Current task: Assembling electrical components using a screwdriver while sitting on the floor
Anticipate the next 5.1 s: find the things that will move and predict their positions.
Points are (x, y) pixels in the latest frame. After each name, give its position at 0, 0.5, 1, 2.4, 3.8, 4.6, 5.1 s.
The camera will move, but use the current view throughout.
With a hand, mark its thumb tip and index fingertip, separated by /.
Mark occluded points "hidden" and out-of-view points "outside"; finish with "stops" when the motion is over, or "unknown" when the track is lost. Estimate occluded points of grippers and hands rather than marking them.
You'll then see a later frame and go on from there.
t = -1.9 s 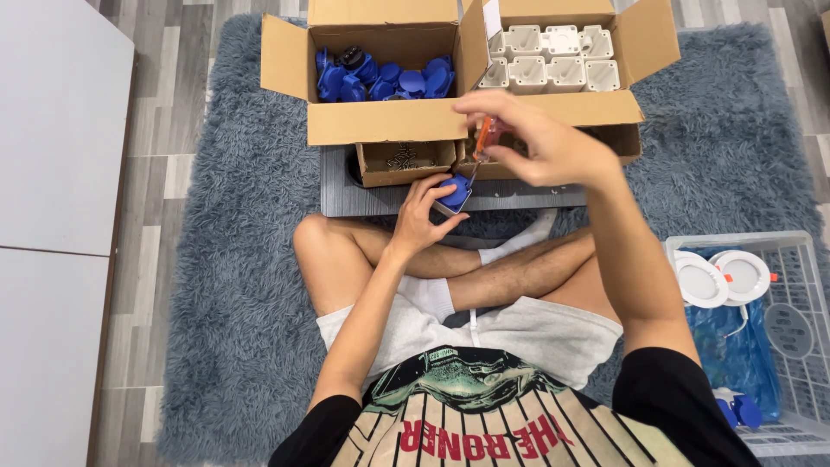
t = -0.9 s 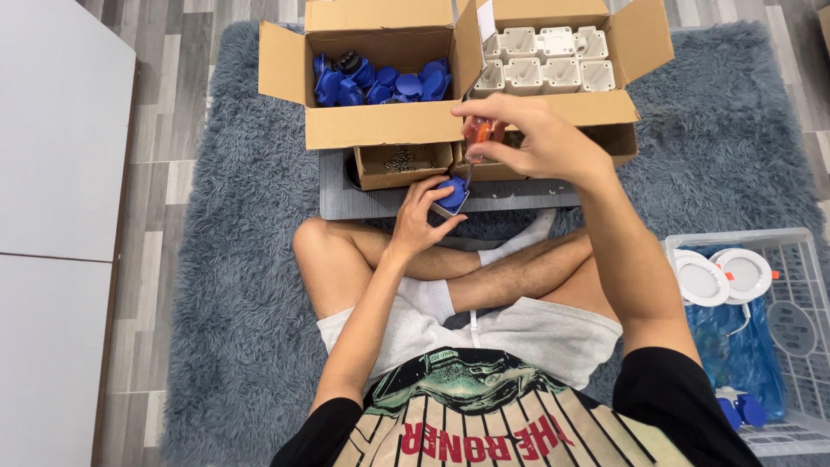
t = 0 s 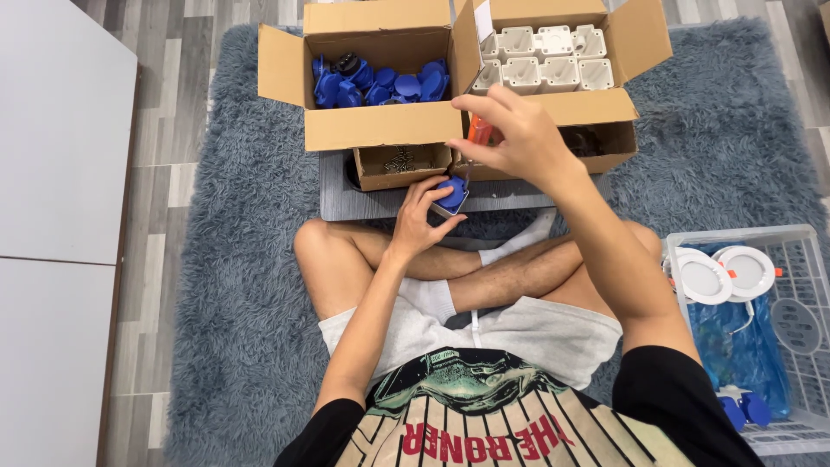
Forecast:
orange-handled screwdriver: (477, 137) (478, 141) (480, 148) (478, 137) (476, 152) (501, 137) (519, 128)
left hand: (463, 216)/(452, 188) (464, 217)/(454, 188) (463, 217)/(454, 188) (463, 219)/(452, 191) (459, 221)/(451, 197) (439, 180)/(426, 156) (419, 162)/(419, 144)
right hand: (454, 142)/(453, 102) (472, 153)/(456, 110) (487, 150)/(455, 110) (472, 149)/(465, 104) (471, 155)/(486, 127) (502, 135)/(526, 105) (533, 125)/(564, 101)

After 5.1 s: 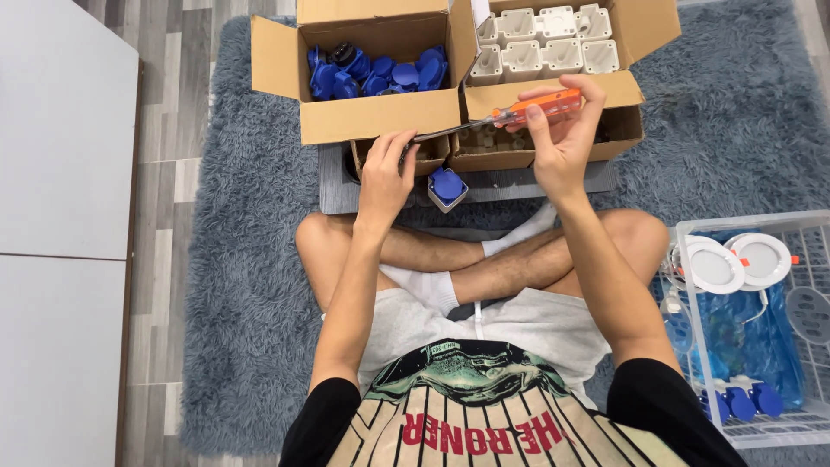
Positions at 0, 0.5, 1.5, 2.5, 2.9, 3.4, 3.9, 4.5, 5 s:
orange-handled screwdriver: (516, 113) (527, 113) (531, 125) (496, 143) (496, 140) (490, 144) (484, 145) (474, 146) (482, 144)
small metal screw: hidden hidden (413, 151) (458, 189) hidden hidden hidden hidden hidden
left hand: (415, 150)/(414, 132) (410, 148)/(410, 140) (404, 157)/(402, 152) (459, 212)/(453, 183) stops
right hand: (531, 109)/(563, 82) (546, 107)/(582, 79) (549, 125)/(590, 97) (505, 149)/(507, 98) (476, 146)/(489, 99) (493, 157)/(481, 106) (488, 155)/(474, 106) (473, 155)/(460, 102) (454, 146)/(471, 99)

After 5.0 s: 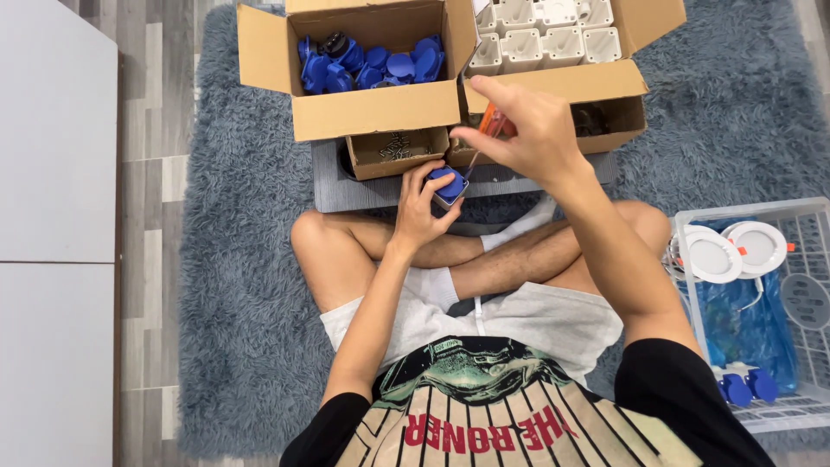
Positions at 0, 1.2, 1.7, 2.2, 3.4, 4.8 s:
right hand: (458, 131)/(476, 81) (476, 140)/(474, 88) (498, 135)/(470, 81) (462, 130)/(465, 76) (459, 122)/(467, 69) (466, 129)/(461, 83)

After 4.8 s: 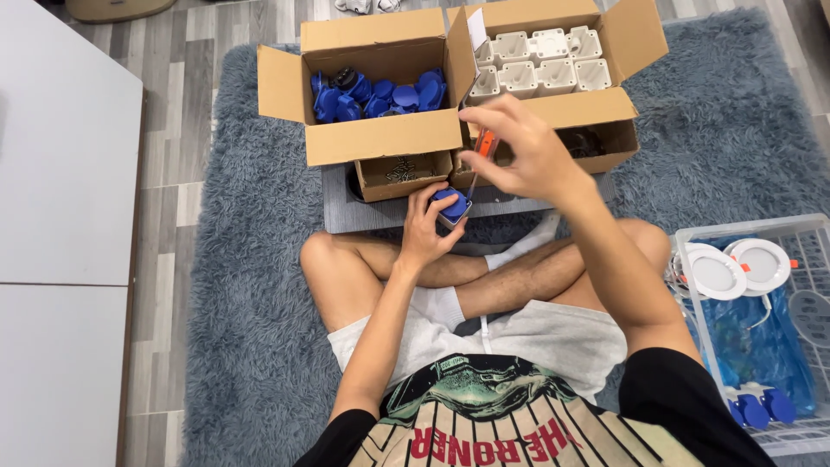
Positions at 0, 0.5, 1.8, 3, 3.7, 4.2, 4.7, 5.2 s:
orange-handled screwdriver: (482, 150) (491, 154) (491, 160) (542, 205) (542, 203) (551, 195) (518, 168) (506, 150)
small metal screw: hidden hidden hidden (437, 208) (436, 213) (463, 239) (456, 206) hidden
left hand: (465, 218)/(457, 195) (467, 220)/(459, 198) (462, 228)/(450, 217) (432, 211)/(436, 198) (428, 214)/(431, 206) (459, 244)/(450, 213) (460, 228)/(448, 203) (457, 224)/(450, 206)
right hand: (465, 155)/(460, 114) (467, 148)/(483, 104) (498, 161)/(514, 144) (588, 198)/(606, 186) (583, 202)/(608, 187) (574, 181)/(605, 145) (525, 164)/(550, 126) (510, 146)/(525, 106)

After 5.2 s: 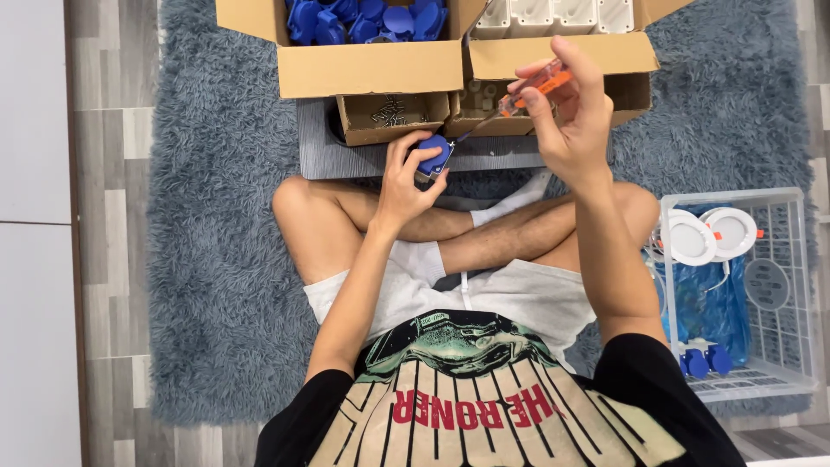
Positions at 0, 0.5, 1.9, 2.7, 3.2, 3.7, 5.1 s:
orange-handled screwdriver: (519, 99) (508, 106) (484, 87) (474, 88) (479, 92) (478, 98) (480, 101)
right hand: (523, 93)/(554, 45) (514, 98)/(537, 59) (458, 88)/(474, 31) (445, 86)/(463, 29) (459, 87)/(465, 39) (477, 114)/(462, 50) (488, 111)/(468, 53)

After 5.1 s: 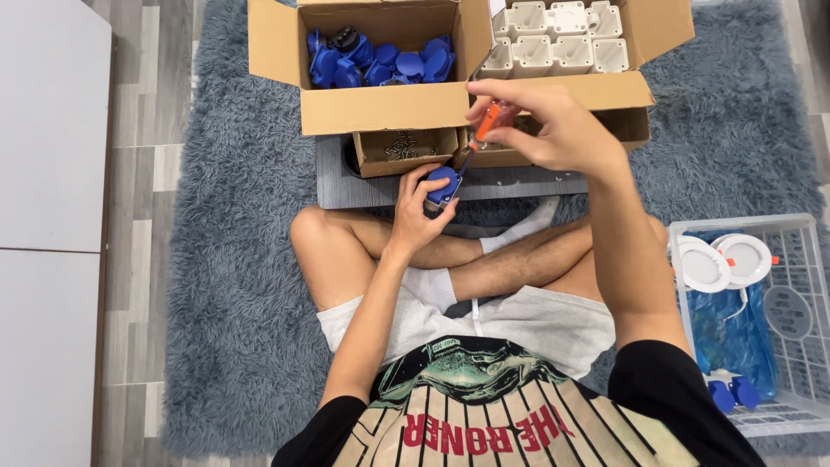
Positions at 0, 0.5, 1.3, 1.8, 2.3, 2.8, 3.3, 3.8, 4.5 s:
orange-handled screwdriver: (484, 130) (486, 124) (488, 123) (485, 128) (484, 125) (484, 126) (485, 124) (483, 122) (536, 201)
right hand: (492, 139)/(472, 88) (489, 135)/(469, 81) (483, 135)/(475, 86) (498, 138)/(476, 81) (476, 135)/(469, 80) (462, 117)/(478, 75) (464, 118)/(476, 80) (467, 129)/(476, 82) (519, 201)/(540, 155)

